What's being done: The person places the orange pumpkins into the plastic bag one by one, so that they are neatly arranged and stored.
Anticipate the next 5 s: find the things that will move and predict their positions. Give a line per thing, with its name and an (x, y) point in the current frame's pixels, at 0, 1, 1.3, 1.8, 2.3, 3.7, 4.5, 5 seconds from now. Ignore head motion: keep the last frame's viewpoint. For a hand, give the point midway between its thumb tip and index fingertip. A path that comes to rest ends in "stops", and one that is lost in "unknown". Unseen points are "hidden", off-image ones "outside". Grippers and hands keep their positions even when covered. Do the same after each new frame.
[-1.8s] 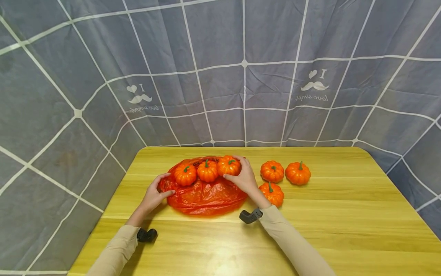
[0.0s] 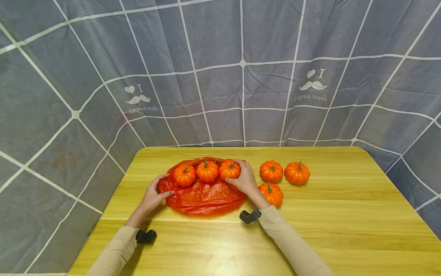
small orange pumpkin: (271, 195) (271, 195) (271, 195) (271, 195) (271, 195) (269, 195) (259, 189) (240, 187)
right hand: (227, 170) (233, 167) (242, 166) (256, 172) (271, 181) (267, 195) (257, 189) (239, 185)

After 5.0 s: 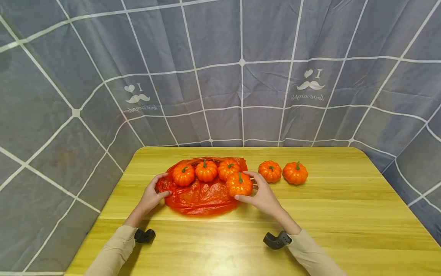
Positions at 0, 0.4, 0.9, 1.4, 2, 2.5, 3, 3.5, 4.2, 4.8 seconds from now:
small orange pumpkin: (239, 185) (222, 185) (205, 186) (195, 189) (190, 191) (187, 192) stops
right hand: (237, 185) (219, 184) (201, 186) (191, 189) (186, 191) (184, 191) (182, 193) (182, 193) (187, 190) (207, 183)

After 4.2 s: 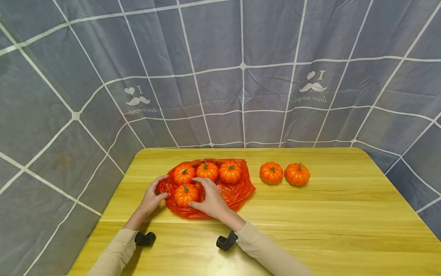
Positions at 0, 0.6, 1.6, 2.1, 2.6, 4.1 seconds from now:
right hand: (188, 192) (208, 185) (258, 182) (293, 183) (313, 179) (298, 174)

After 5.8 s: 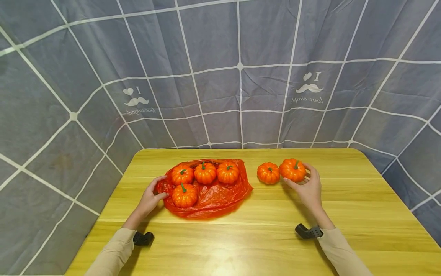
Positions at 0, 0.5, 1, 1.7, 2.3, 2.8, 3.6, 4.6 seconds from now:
small orange pumpkin: (292, 170) (285, 167) (265, 172) (243, 181) (228, 186) (217, 191) (212, 194) (211, 194)
right hand: (293, 172) (284, 170) (265, 175) (241, 182) (225, 187) (214, 192) (208, 194) (209, 194)

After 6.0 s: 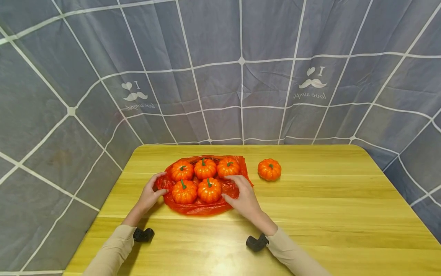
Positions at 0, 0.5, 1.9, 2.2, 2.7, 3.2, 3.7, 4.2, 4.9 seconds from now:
small orange pumpkin: (269, 169) (269, 169) (269, 169) (270, 169) (269, 169) (269, 169) (270, 172) (263, 170) (241, 176)
right hand: (222, 187) (243, 180) (270, 169) (269, 168) (268, 169) (268, 168) (269, 171) (263, 170) (241, 177)

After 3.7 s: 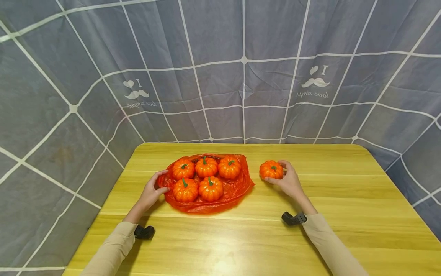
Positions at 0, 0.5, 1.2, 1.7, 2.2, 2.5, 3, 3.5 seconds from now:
small orange pumpkin: (271, 171) (265, 169) (243, 175) (235, 183) stops
right hand: (270, 170) (265, 169) (242, 176) (234, 184) stops

